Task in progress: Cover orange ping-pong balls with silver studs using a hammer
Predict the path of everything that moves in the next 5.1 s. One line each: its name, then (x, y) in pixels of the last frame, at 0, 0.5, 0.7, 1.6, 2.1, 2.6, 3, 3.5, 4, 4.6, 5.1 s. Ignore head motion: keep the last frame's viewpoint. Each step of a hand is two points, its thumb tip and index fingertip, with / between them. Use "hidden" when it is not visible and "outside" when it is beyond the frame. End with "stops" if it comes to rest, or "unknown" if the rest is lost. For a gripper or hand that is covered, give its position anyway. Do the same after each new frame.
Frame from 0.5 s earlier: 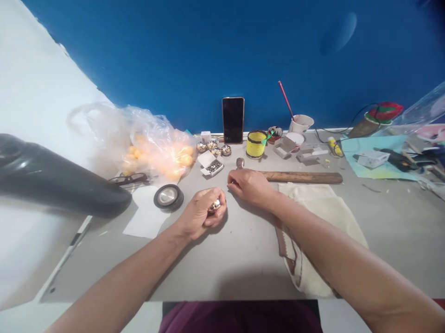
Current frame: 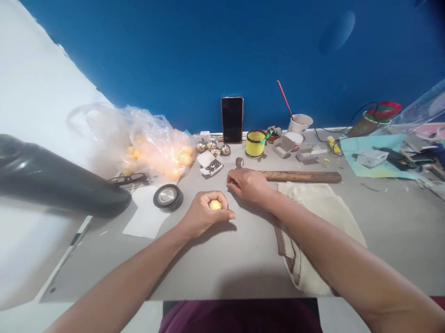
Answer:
orange ping-pong ball with silver studs: (216, 205) (217, 213) (215, 204) (213, 189) (211, 190) (211, 186) (212, 186) (216, 188) (216, 189) (218, 191) (217, 193)
left hand: (237, 213)/(222, 212) (240, 215)/(225, 224) (234, 203)/(224, 212) (210, 179)/(216, 185) (207, 178)/(214, 184) (222, 192)/(215, 179) (221, 194)/(216, 179) (225, 196)/(215, 177) (225, 196)/(217, 177) (224, 197)/(216, 181) (224, 198)/(214, 180)
right hand: (230, 184)/(230, 184) (231, 184)/(230, 184) (230, 184)/(230, 185) (231, 184)/(230, 186) (252, 172)/(244, 165) (249, 176)/(249, 174) (236, 169)/(242, 168) (231, 168)/(236, 167) (230, 170)/(235, 170) stops

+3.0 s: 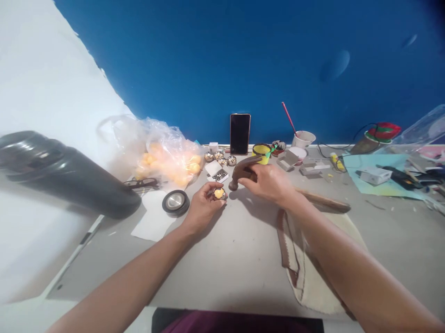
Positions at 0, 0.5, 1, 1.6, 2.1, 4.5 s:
right hand: (243, 179)/(248, 178) (238, 178)/(242, 177) (237, 179)/(241, 179) (238, 179)/(240, 180) (238, 181)/(242, 183) (221, 170)/(220, 170)

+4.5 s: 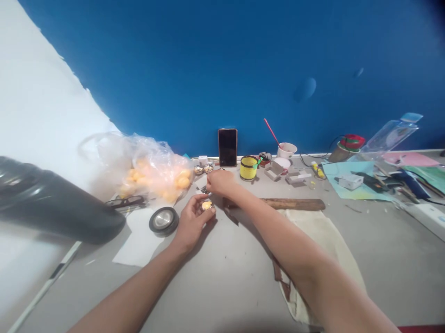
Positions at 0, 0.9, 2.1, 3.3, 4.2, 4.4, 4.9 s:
orange ping-pong ball with silver studs: (207, 205) (203, 216) hidden (209, 211) stops
left hand: (215, 208)/(208, 199) (211, 204)/(207, 213) (220, 213)/(217, 217) (215, 213)/(215, 204) (218, 214)/(212, 201) stops
right hand: (211, 184)/(211, 183) (212, 202)/(213, 205) (210, 195)/(214, 198) (224, 171)/(230, 176) (213, 205)/(220, 209) (213, 206)/(220, 212) (213, 207)/(221, 214)

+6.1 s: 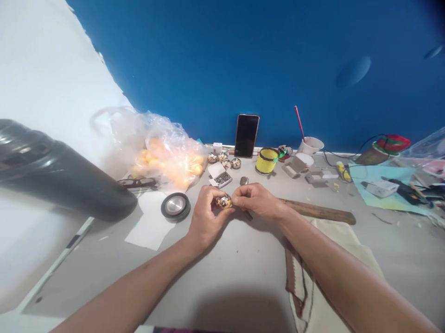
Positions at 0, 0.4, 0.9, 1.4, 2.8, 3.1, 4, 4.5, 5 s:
claw hammer with wooden handle: (296, 207) (296, 207) (296, 207) (296, 207) (296, 207) (303, 200) (297, 206) stops
right hand: (229, 201)/(237, 208) (229, 204)/(239, 208) (229, 202)/(237, 206) (238, 190)/(245, 195) (243, 189)/(245, 187) (253, 189)/(255, 186) (237, 179)/(238, 181) (222, 180)/(218, 171) (222, 179)/(217, 172)

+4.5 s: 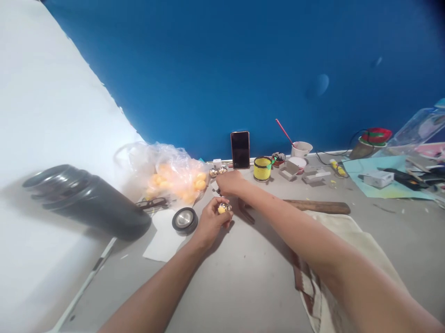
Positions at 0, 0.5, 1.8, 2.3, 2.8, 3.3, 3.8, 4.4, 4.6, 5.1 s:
orange ping-pong ball with silver studs: (223, 208) (224, 208) (225, 208) (224, 208) (220, 208) (219, 208) (221, 209) (223, 209) (227, 207) (232, 205)
left hand: (231, 215)/(227, 204) (232, 215)/(228, 204) (235, 214)/(229, 206) (235, 214)/(229, 205) (221, 194)/(224, 202) (224, 198)/(222, 202) (225, 198)/(223, 203) (226, 201)/(227, 199) (236, 210)/(232, 197) (236, 210)/(231, 199)
right hand: (224, 191)/(220, 184) (224, 190)/(220, 185) (224, 187)/(223, 184) (225, 187)/(225, 188) (223, 192)/(227, 195) (223, 196)/(224, 198) (224, 200)/(222, 201) (225, 197)/(227, 198) (238, 201)/(240, 200) (241, 200)/(243, 201)

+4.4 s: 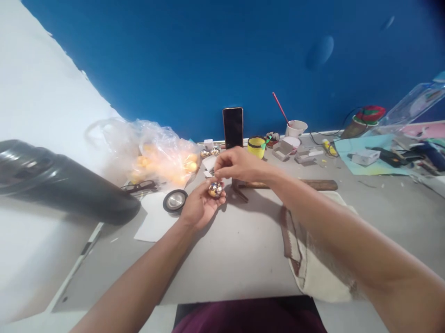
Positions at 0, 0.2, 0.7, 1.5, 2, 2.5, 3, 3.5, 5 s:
orange ping-pong ball with silver studs: (215, 190) (219, 187) (224, 186) (223, 191) (222, 190) (224, 194) (228, 194) (222, 192) (215, 189)
left hand: (218, 182)/(219, 180) (228, 190)/(224, 178) (229, 190)/(223, 180) (231, 195)/(227, 181) (229, 194)/(225, 182) (233, 198)/(230, 187) (237, 199)/(233, 186) (219, 184)/(227, 183) (224, 195)/(219, 185)
right hand: (217, 177)/(220, 178) (230, 181)/(232, 180) (233, 180)/(236, 181) (228, 189)/(230, 188) (226, 191)/(230, 190) (229, 194)/(232, 192) (230, 183)/(237, 188) (230, 185)/(238, 188) (243, 171)/(252, 170)

